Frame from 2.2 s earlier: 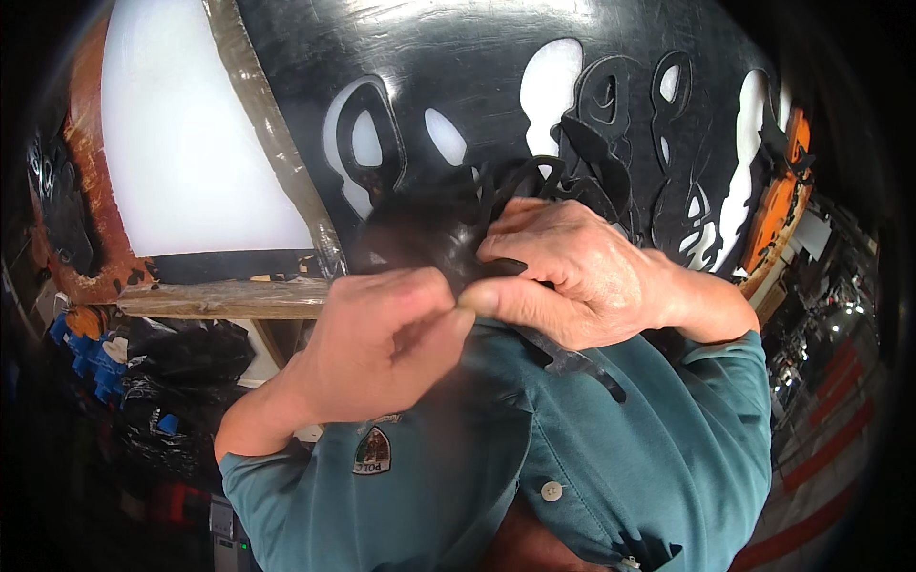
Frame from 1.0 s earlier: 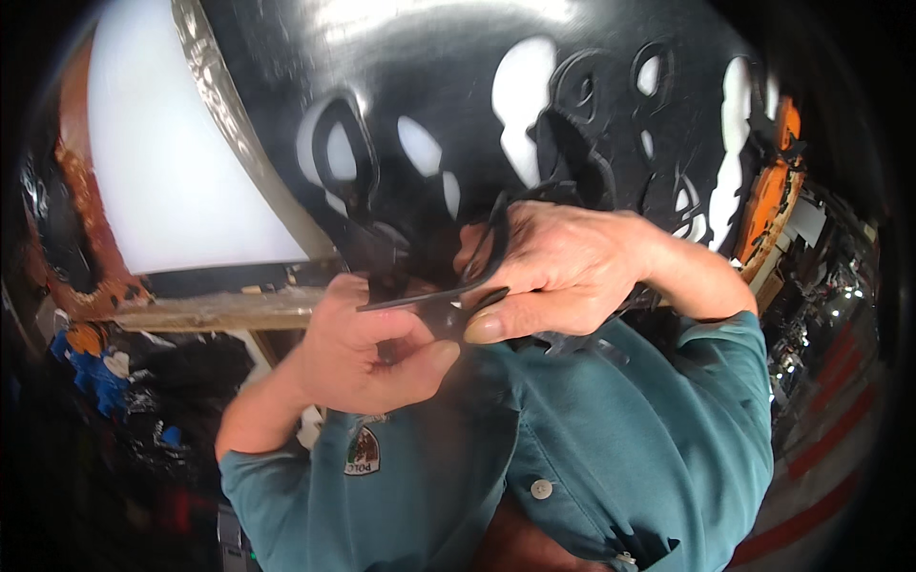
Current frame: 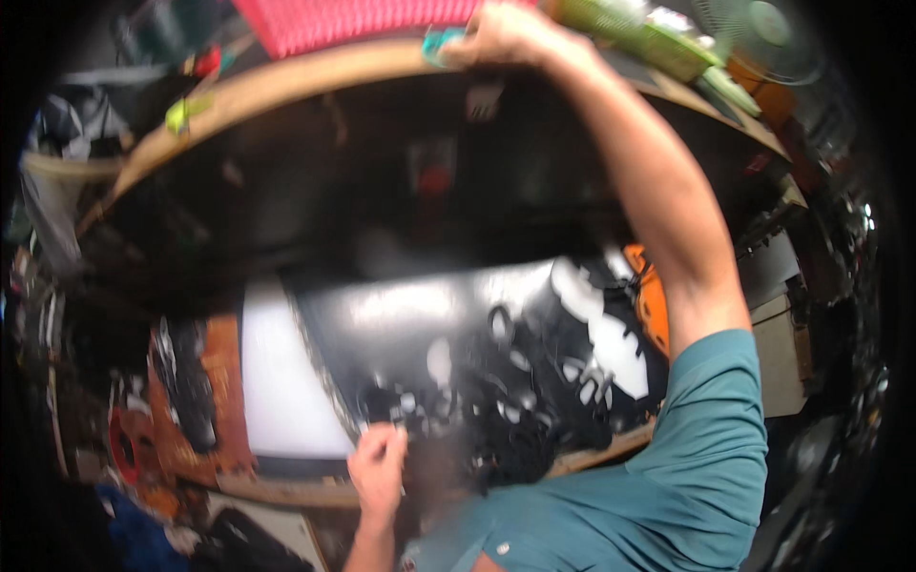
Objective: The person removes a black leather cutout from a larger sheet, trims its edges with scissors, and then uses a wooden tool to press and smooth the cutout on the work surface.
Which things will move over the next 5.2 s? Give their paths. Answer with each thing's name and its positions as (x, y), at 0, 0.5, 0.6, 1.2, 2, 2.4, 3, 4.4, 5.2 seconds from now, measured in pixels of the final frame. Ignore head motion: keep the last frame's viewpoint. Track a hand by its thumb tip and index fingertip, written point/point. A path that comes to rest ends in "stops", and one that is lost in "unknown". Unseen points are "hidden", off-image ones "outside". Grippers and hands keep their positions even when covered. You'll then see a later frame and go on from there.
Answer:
teal-handled scissors: (444, 46) (483, 252) (490, 301) (441, 487) (441, 479) (434, 475) stops
black leather cutout with long strap: (422, 436) (397, 429) (396, 430) (388, 438) (390, 436) (395, 436) (392, 439) (381, 444) (382, 443)
left hand: (401, 435)/(400, 439) (393, 450)/(393, 437) (392, 452)/(392, 439) (395, 467)/(380, 456) (401, 465)/(392, 459) (407, 467)/(397, 462) (408, 469)/(399, 467) (370, 456)/(354, 448) (361, 442)/(374, 448)

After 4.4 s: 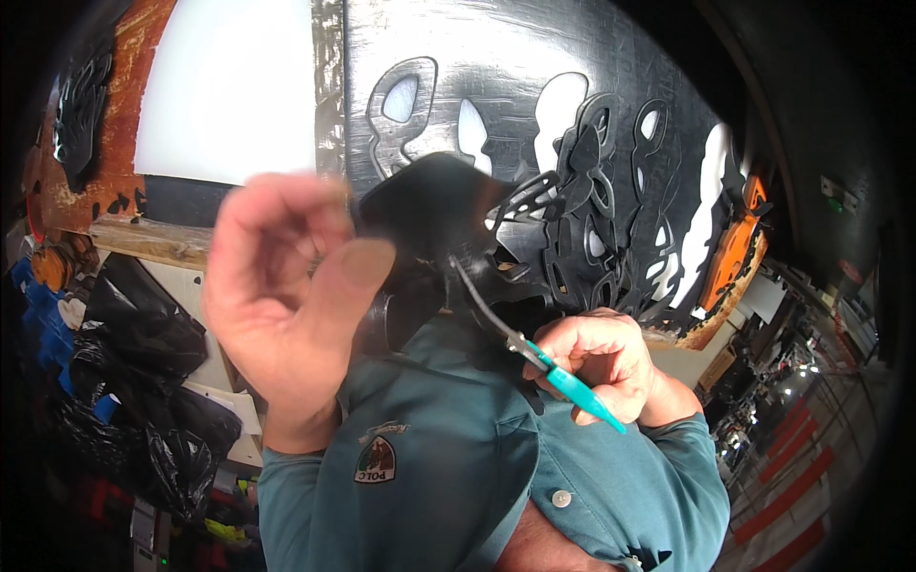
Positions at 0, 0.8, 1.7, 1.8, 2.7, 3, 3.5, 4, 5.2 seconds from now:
teal-handled scissors: (541, 360) (535, 360) (569, 364) (568, 357) (578, 344) (580, 344) (566, 342) (554, 333) (542, 332)
black leather cutout with long strap: (444, 229) (447, 226) (420, 220) (424, 222) (427, 227) (430, 223) (429, 222) (429, 220) (424, 216)
left hand: (398, 249)/(360, 215) (391, 207)/(413, 228) (316, 190)/(378, 168) (329, 192)/(387, 173) (351, 187)/(371, 190) (333, 203)/(367, 185) (332, 202)/(363, 186) (338, 197)/(370, 183) (359, 210)/(379, 164)
right hand: (563, 411)/(530, 365) (564, 437)/(519, 363) (594, 445)/(558, 367) (597, 432)/(564, 364) (605, 409)/(575, 353) (600, 419)/(569, 351) (581, 423)/(564, 346) (565, 406)/(555, 336) (546, 398)/(528, 341)

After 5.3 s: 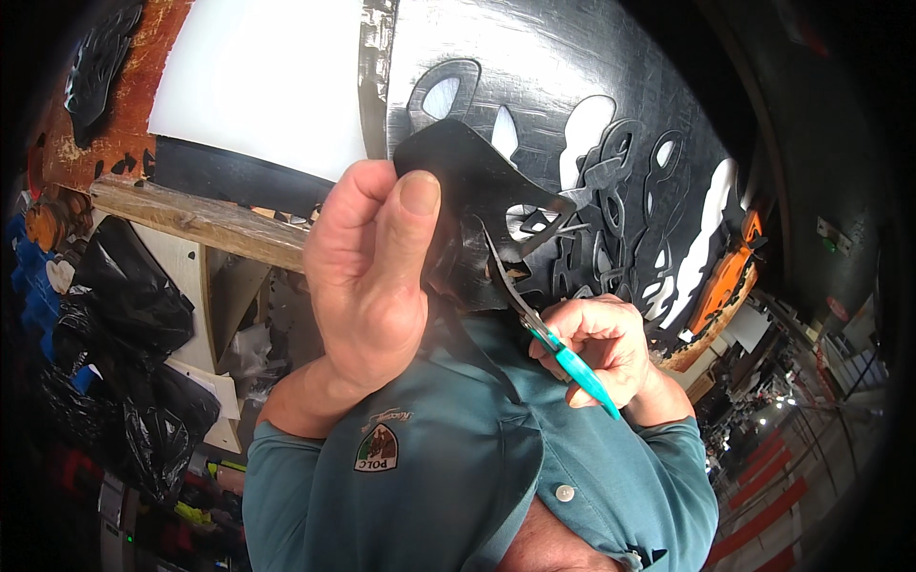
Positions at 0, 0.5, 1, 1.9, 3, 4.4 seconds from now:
teal-handled scissors: (551, 340) (549, 340) (556, 342) (568, 344) (579, 346) (586, 354)
black leather cutout with long strap: (472, 214) (471, 219) (480, 225) (487, 229) (496, 256) (502, 262)
left hand: (386, 197)/(410, 158) (392, 202)/(414, 171) (436, 193)/(429, 215) (443, 199)/(434, 219) (479, 231)/(449, 239) (484, 234)/(459, 241)
right hand: (550, 403)/(537, 348) (556, 408)/(535, 351) (573, 422)/(545, 352) (593, 421)/(554, 353) (626, 406)/(565, 357) (629, 419)/(573, 363)

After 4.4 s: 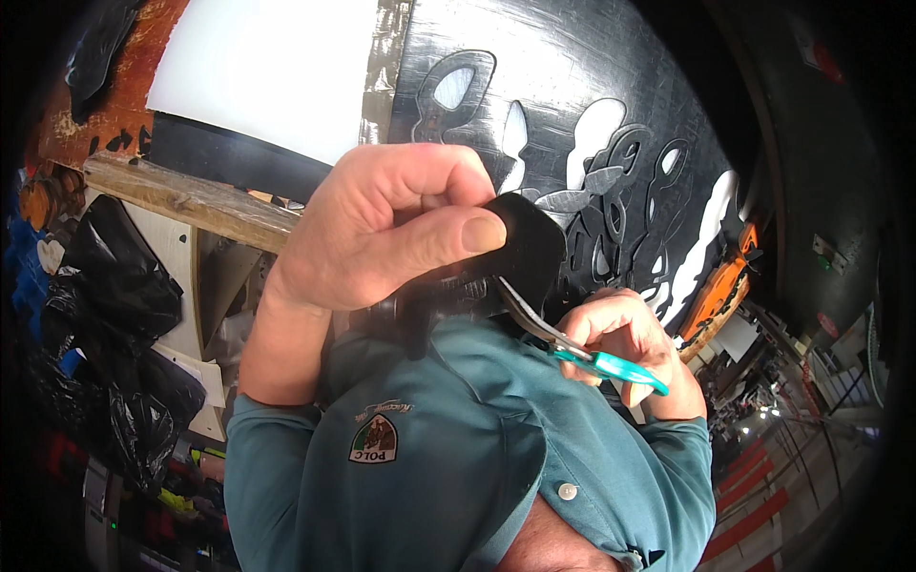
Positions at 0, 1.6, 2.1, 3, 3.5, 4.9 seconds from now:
black leather cutout with long strap: (512, 260) (527, 162) (254, 28) hidden hidden (638, 308)
left hand: (496, 230)/(467, 236) (482, 111)/(480, 130) (165, 29)/(189, 48) unknown
right hand: (625, 423)/(570, 365) (511, 238)/(541, 210) (568, 354)/(578, 353) (461, 185)/(468, 112) (571, 153)/(577, 100) (630, 321)/(649, 320)

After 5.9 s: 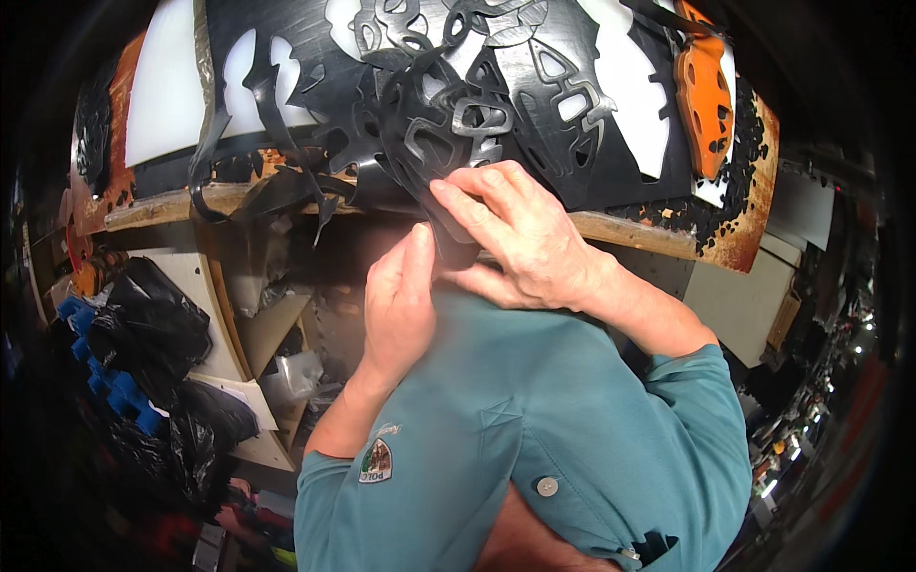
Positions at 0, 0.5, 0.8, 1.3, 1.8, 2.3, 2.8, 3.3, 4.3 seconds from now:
bunch of black leather cutouts: (451, 150) (454, 157) (448, 152) (453, 130) (593, 40) (474, 118) (469, 124) (506, 67) (457, 117)
perforated black leather cutout: hidden (365, 139) (365, 139) (365, 139) (427, 156) (410, 169) (387, 164) (403, 156) (438, 162)
left hand: (422, 230)/(454, 231) (453, 234)/(458, 227) (439, 227)/(455, 216) (429, 155)/(432, 141) (409, 199)/(422, 175) (419, 199)/(417, 167) (411, 195)/(406, 178) (406, 199)/(405, 187) (433, 164)/(420, 157)
right hand: (461, 244)/(445, 188) (488, 215)/(469, 175) (486, 235)/(446, 189) (460, 138)/(427, 128) (719, 6)/outside (476, 186)/(440, 137) (452, 181)/(441, 153) (493, 136)/(491, 87) (459, 131)/(446, 132)

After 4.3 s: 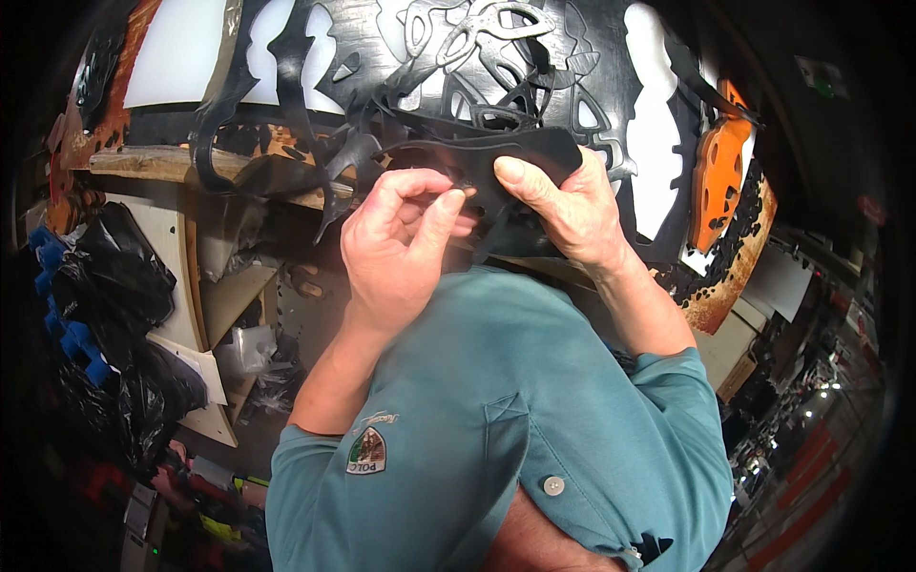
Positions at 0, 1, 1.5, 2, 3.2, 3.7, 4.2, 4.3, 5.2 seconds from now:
bunch of black leather cutouts: (487, 143) (791, 107) (625, 154) (570, 182) (613, 147) (651, 129) (685, 141) (681, 144) (616, 134)
left hand: (460, 193)/(446, 181) (266, 182)/(280, 169) (491, 271)/(496, 260) (492, 270)/(498, 252) (602, 186)/(580, 155) (392, 116)/(411, 150) (482, 157)/(474, 175) (507, 154)/(484, 156) (535, 130)/(542, 91)
right hand: (499, 171)/(481, 164) (835, 136)/(827, 123) (605, 213)/(613, 188) (555, 260)/(564, 221) (643, 145)/(617, 152) (720, 129)/(693, 116) (749, 150)/(718, 139) (746, 147)/(716, 132) unknown

